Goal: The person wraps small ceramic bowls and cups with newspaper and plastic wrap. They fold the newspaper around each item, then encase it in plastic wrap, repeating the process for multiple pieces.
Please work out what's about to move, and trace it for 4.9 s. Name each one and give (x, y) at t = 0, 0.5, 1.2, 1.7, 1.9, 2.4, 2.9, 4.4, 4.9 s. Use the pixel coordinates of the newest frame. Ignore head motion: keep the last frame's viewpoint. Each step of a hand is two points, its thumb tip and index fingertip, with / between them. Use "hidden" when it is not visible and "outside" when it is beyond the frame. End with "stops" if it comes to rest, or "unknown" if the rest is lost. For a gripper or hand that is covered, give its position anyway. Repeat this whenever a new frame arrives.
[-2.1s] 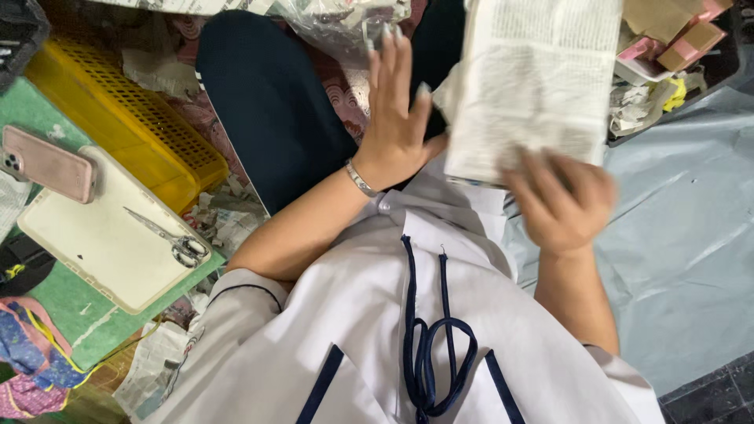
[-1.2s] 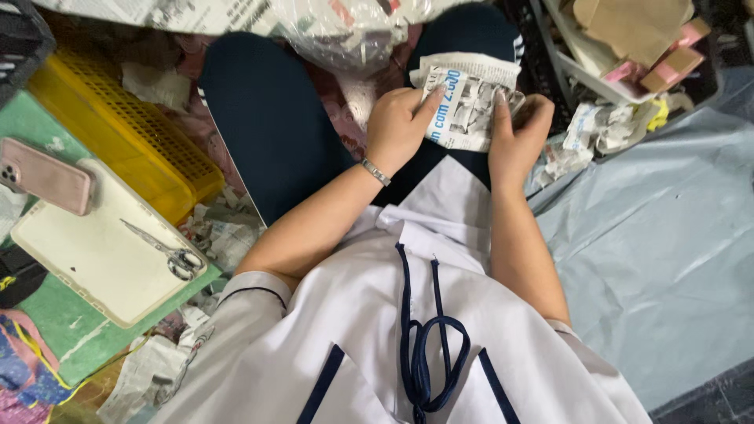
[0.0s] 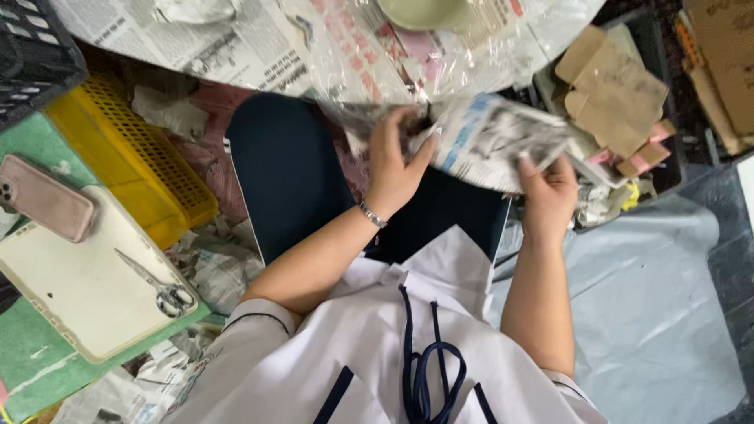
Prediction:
newspaper sheet with blue headline: (497, 144) outside outside outside outside outside stops
left hand: (431, 136)/(408, 107) outside outside outside outside (405, 52)/(421, 22) (364, 90)/(392, 71) outside outside
right hand: (525, 156)/(534, 137) outside outside outside outside outside outside unknown

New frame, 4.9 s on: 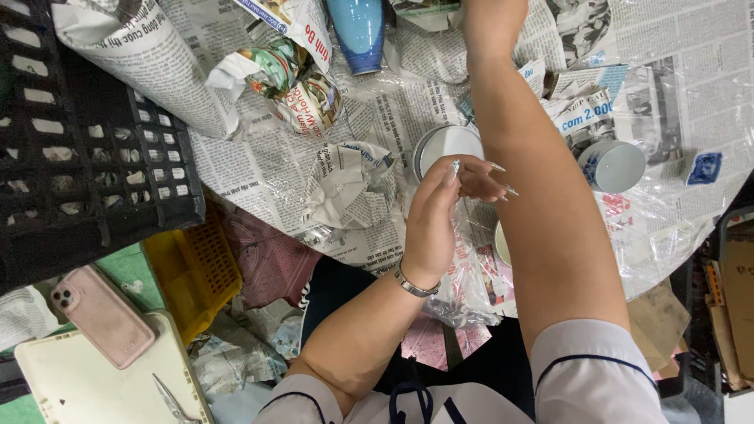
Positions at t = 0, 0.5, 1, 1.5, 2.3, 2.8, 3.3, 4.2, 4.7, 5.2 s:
brown-and-white ceramic cup: hidden hidden (566, 253) (535, 268) (434, 127) (415, 110) (422, 132) (422, 132) hidden hidden
newspaper strip with red SAIGON masthead: hidden hidden (611, 290) (552, 256) (620, 290) (604, 262) (582, 256) (610, 289) (565, 382) (514, 415)
left hand: (449, 169)/(486, 167) (470, 175)/(487, 162) (543, 261)/(585, 216) (529, 299)/(578, 234) (464, 139)/(417, 120) (433, 121)/(397, 104) (563, 285)/(556, 207) (552, 301)/(547, 275) (526, 407)/(529, 377) outside/(498, 406)

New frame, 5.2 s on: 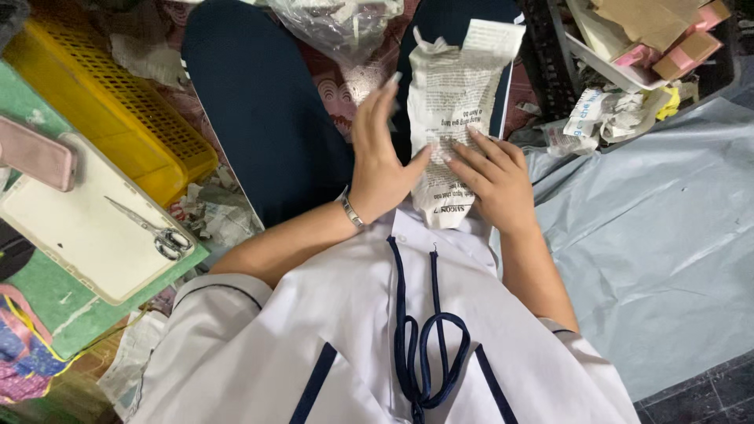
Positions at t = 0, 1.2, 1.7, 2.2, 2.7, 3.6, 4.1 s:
newspaper strip with red SAIGON masthead: (454, 124) (473, 88) (468, 62) (486, 86) (472, 102) (486, 111) outside
left hand: (429, 149)/(408, 99) (457, 106)/(473, 54) (485, 108)/(497, 67) (484, 121)/(482, 46) (434, 169)/(467, 114) (461, 99)/(431, 72) outside
right hand: (470, 175)/(456, 161) (501, 57)/(509, 78) (499, 56)/(519, 25) (535, 70)/(553, 35) (492, 144)/(477, 124) (491, 120)/(518, 103) outside

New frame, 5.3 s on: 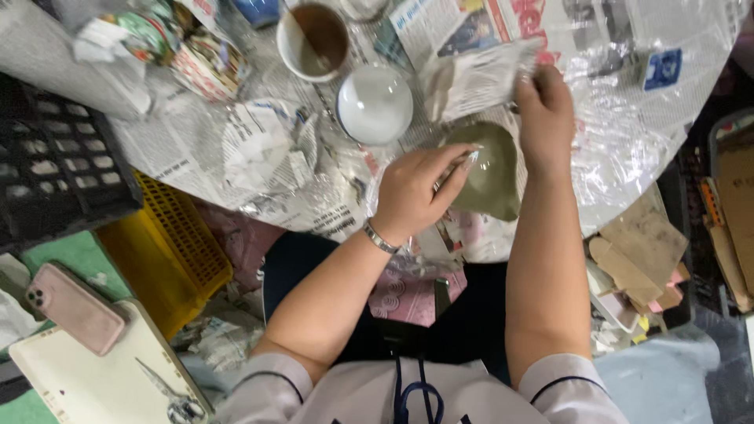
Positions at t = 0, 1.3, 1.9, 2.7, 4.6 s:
newspaper sheet with blue headline: (477, 80) (485, 136) (468, 145) hidden hidden
newspaper strip with red SAIGON masthead: (481, 85) (486, 149) (468, 161) hidden hidden
folded newspaper with small blue lettering: (426, 26) (476, 130) (464, 138) hidden hidden
left hand: (467, 168)/(470, 151) (464, 165)/(465, 129) (446, 165)/(428, 150) (366, 119)/(389, 120) (398, 106)/(410, 92)
right hand: (519, 79)/(518, 77) (499, 170)/(535, 124) (488, 165)/(497, 138) (466, 166)/(479, 125) unknown

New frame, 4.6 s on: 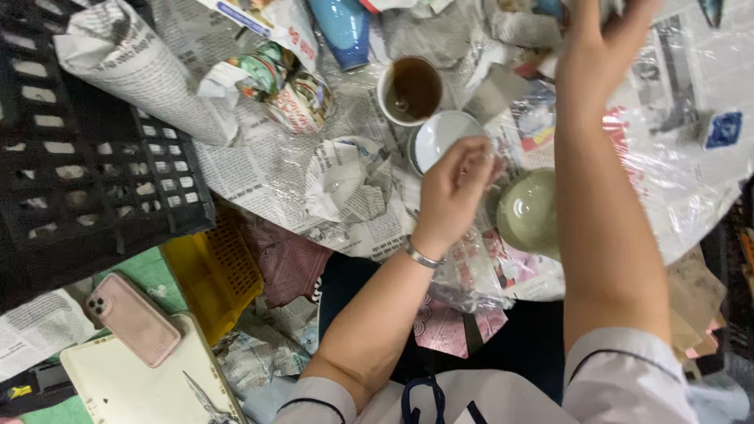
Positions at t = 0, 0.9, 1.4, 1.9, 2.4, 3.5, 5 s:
large newspaper sheet with red masthead and yellow advert: hidden (536, 222) (631, 267) (629, 285) (612, 229) (678, 196) (607, 203)
small clear stemmed glass: hidden hidden hidden hidden hidden (466, 212) (683, 155)
left hand: (493, 158)/(499, 142) (497, 204)/(520, 195) (522, 223)/(526, 194) (547, 235)/(534, 188) (524, 212)/(515, 178) (510, 211)/(492, 168) (470, 190)/(467, 173)

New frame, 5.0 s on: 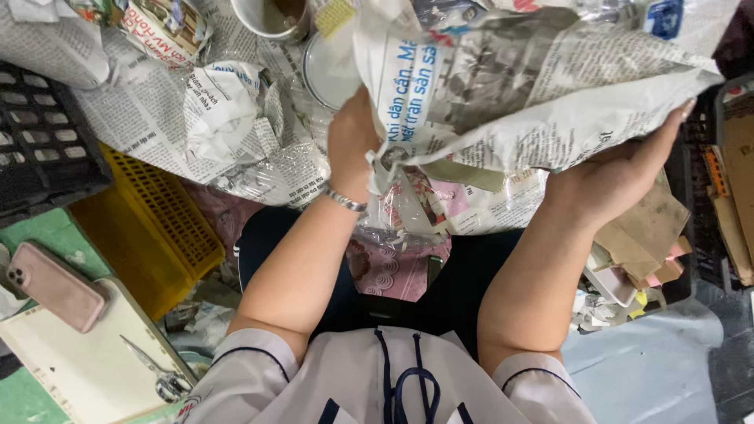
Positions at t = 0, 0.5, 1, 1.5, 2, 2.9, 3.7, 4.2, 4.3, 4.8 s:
large newspaper sheet with red masthead and yellow advert: (524, 88) (490, 316) (494, 347) (467, 316) (501, 309) (485, 315) (486, 286) (489, 284) (486, 284) (504, 298)
left hand: (384, 99)/(380, 81) (492, 349)/(506, 338) (475, 325)/(474, 282) (464, 339)/(489, 321) (438, 334)/(473, 349) (430, 331)/(441, 326) (450, 282)/(436, 257) (486, 323)/(509, 279) (488, 322)/(507, 274) (481, 305)/(497, 266)
right hand: (678, 127)/(676, 75) (569, 249)/(575, 236) (442, 393)/(444, 381) (502, 318)/(515, 298) (529, 326)/(516, 309) (510, 362)/(510, 351) (526, 288)/(538, 272) (522, 281)/(548, 264) (525, 285)/(556, 271) (480, 305)/(497, 280)

